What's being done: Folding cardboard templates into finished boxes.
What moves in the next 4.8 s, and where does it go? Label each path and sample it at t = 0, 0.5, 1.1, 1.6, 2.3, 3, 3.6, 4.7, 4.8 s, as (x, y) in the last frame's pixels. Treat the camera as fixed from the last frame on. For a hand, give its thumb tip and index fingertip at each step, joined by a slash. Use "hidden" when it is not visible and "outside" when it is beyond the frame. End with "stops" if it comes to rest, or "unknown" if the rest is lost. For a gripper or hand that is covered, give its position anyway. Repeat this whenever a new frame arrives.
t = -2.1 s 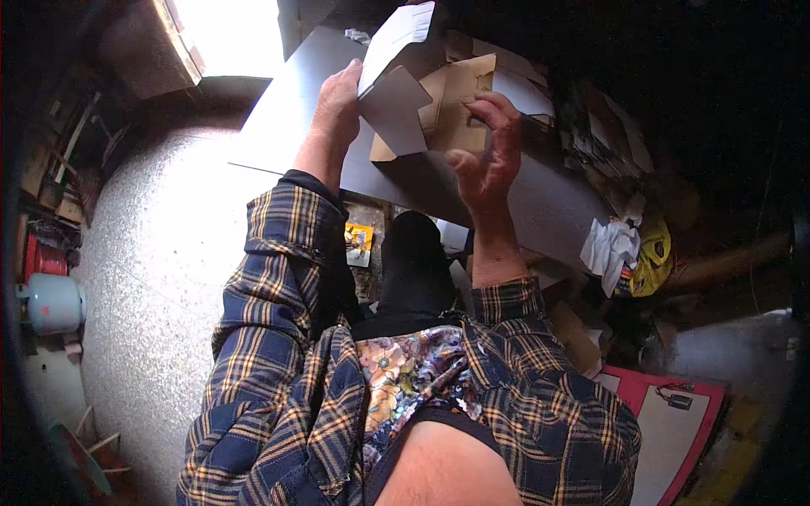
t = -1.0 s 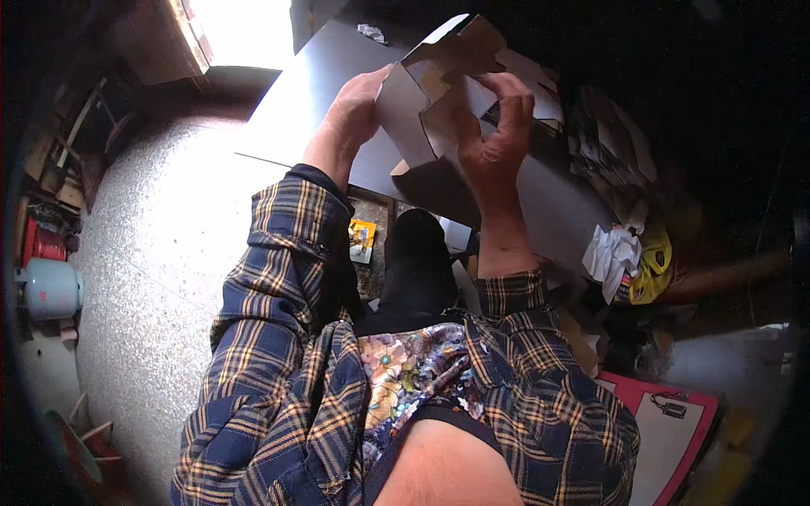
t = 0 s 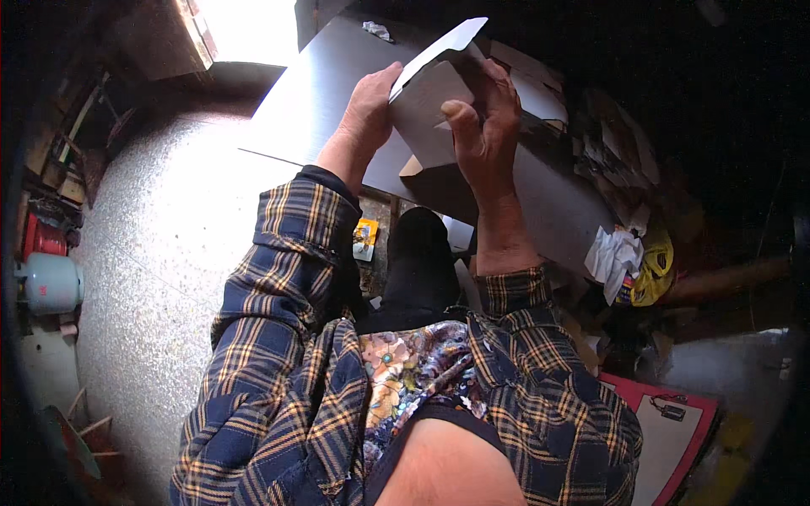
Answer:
white cardboard box: (437, 95) (443, 90) (444, 88) (437, 76) (430, 72) (439, 74) (423, 70) (412, 67) (424, 63)
left hand: (413, 81)/(414, 80) (402, 61)/(421, 68) (413, 65)/(435, 77) (393, 52)/(410, 63) (406, 53)/(397, 77) (425, 70)/(410, 80) (367, 55)/(395, 43) (347, 57)/(380, 39) (362, 52)/(389, 40)
right hand: (440, 112)/(461, 54) (430, 99)/(496, 45) (445, 110)/(465, 66) (442, 101)/(464, 58) (433, 96)/(446, 63) (449, 103)/(456, 80) (415, 118)/(430, 73) (399, 116)/(416, 74) (415, 112)/(428, 68)

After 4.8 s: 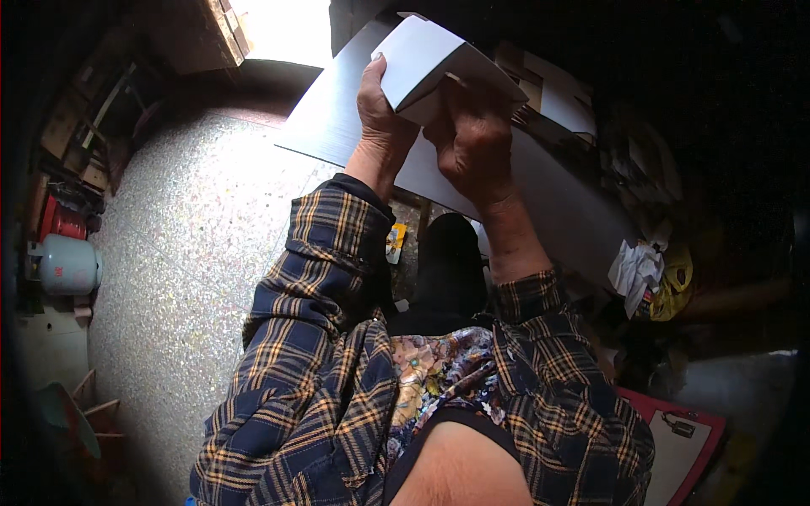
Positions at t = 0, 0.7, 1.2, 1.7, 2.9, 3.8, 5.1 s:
white cardboard box: (440, 71) (427, 74) (473, 106) (473, 113) (488, 107) (493, 108) (516, 94)
left hand: (381, 60)/(406, 49) (407, 63)/(406, 58) (479, 138)/(464, 128) (430, 98)/(431, 96) (444, 96)/(436, 88) (384, 59)/(410, 65) (439, 68)/(437, 65)
right hand: (432, 119)/(445, 76) (439, 129)/(471, 88) (497, 128)/(506, 115) (452, 153)/(507, 111) (466, 160)/(531, 117) (466, 164)/(517, 113) (549, 120)/(521, 99)

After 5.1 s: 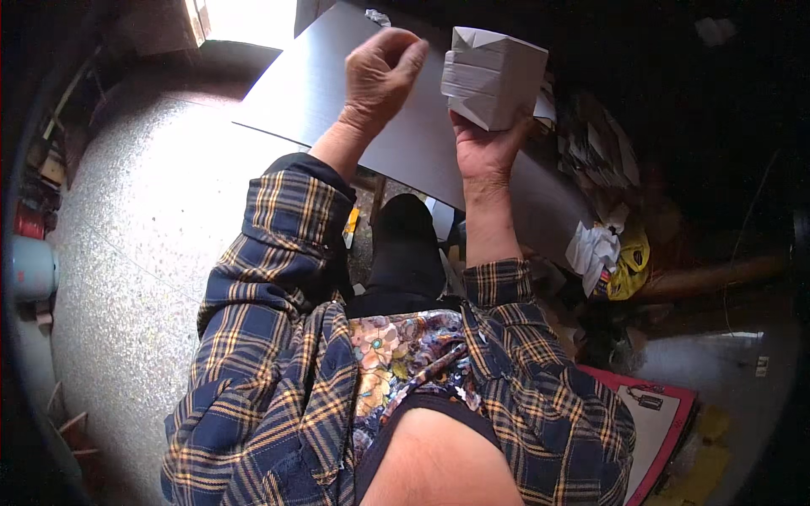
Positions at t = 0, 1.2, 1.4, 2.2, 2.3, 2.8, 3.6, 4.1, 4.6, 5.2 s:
white cardboard box: (494, 78) (487, 84) (486, 84) (497, 84) (496, 84) (443, 96) (449, 105) (441, 104) (441, 93) (360, 21)
left hand: (422, 45)/(420, 42) (473, 92)/(469, 80) (468, 88)/(470, 87) (447, 67)/(460, 88) (430, 58)/(447, 78) (405, 55)/(400, 53) (427, 77)/(421, 79) (393, 100)/(390, 100) (403, 81)/(405, 79) (341, 57)/(341, 51)
right hand: (525, 106)/(498, 84) (492, 113)/(491, 91) (487, 114)/(490, 93) (492, 115)/(504, 99) (498, 114)/(500, 101) (420, 139)/(452, 115) (422, 151)/(474, 118) (419, 155)/(455, 113) (435, 141)/(478, 114) (439, 136)/(465, 112)

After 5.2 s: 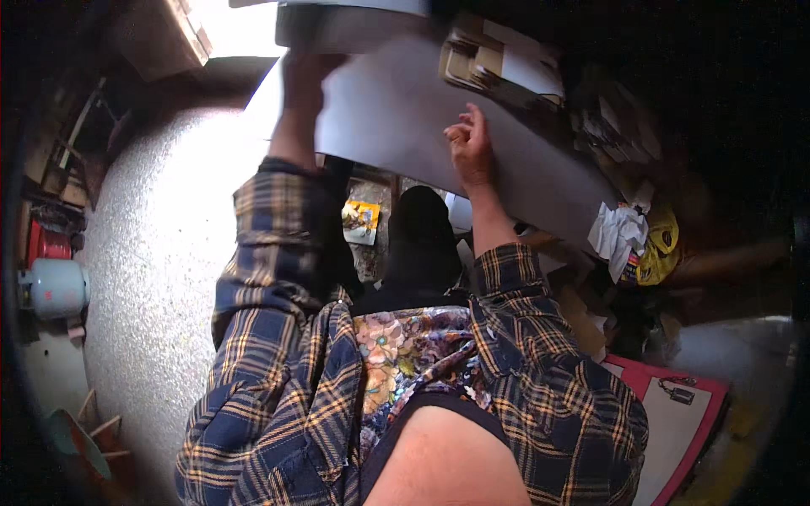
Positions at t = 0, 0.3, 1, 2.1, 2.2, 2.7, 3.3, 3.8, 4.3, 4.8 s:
white cardboard box: (344, 25) (146, 203) hidden hidden hidden hidden hidden hidden hidden hidden
white cardboard box template: (516, 61) (516, 61) (516, 61) (513, 47) (511, 45) (395, 55) (401, 57) (401, 60) (394, 61) (388, 70)
left hand: (332, 63)/(330, 57) (194, 198)/(192, 192) (218, 186)/(211, 181) (452, 128)/(454, 107) (444, 120)/(445, 98) (371, 40)/(382, 61) (338, 40)/(362, 39) (334, 43)/(359, 38) stops
right hand: (442, 129)/(467, 102) (443, 135)/(450, 117) (522, 102)/(542, 96) (536, 81)/(543, 80) (533, 72)/(542, 73) (433, 92)/(444, 88) (467, 98)/(460, 69) (455, 96)/(476, 60) (438, 91)/(454, 65) (440, 96)/(446, 76)

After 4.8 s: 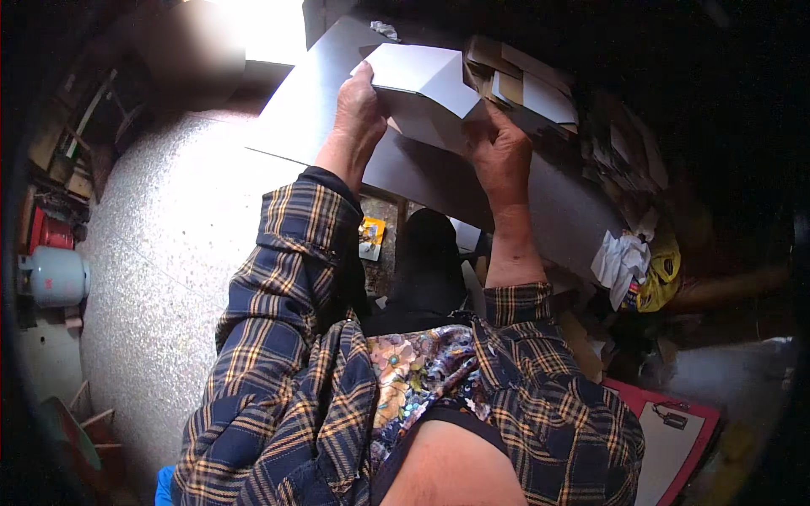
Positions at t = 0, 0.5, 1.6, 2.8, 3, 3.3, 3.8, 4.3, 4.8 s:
white cardboard box template: (424, 96) (421, 92) (416, 100) (426, 98) (408, 83) (393, 89) (398, 98) (418, 106) (416, 106)
left hand: (365, 59)/(386, 57) (367, 58)/(387, 57) (378, 68)/(395, 76) (368, 63)/(387, 65) (349, 59)/(369, 57) (335, 62)/(352, 60) (346, 69)/(363, 71) (368, 73)/(386, 71) (366, 72)/(382, 74)
right hand: (470, 120)/(476, 100) (471, 119)/(481, 104) (439, 133)/(444, 103) (447, 130)/(451, 122) (435, 139)/(438, 125) (388, 187)/(394, 154) (411, 177)/(392, 157) (412, 148)/(419, 118) (405, 154)/(400, 134)

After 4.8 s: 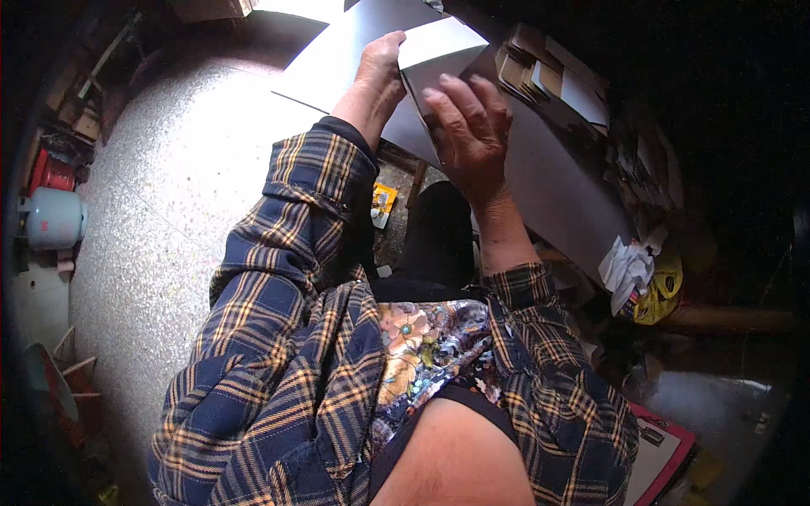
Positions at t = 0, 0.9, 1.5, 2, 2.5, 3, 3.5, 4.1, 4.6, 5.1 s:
white cardboard box template: (449, 73) (464, 62) (459, 60) (450, 60) (442, 62) (452, 60) (444, 56) (459, 59) (446, 60) (459, 58)
left hand: (404, 30)/(419, 36) (407, 27)/(430, 25) (411, 10)/(441, 6) (401, 11)/(431, 6) (400, 14)/(427, 10) (403, 11)/(429, 7) (396, 8)/(424, 4) (411, 28)/(426, 27) (400, 23)/(417, 20) (396, 23)/(417, 21)
right hand: (433, 117)/(434, 95) (443, 119)/(464, 75) (451, 113)/(469, 84) (458, 103)/(464, 87) (459, 95)/(460, 82) (466, 91)/(485, 75) (437, 93)/(455, 71) (482, 95)/(477, 68) (457, 99)/(464, 80) (459, 93)/(525, 66)

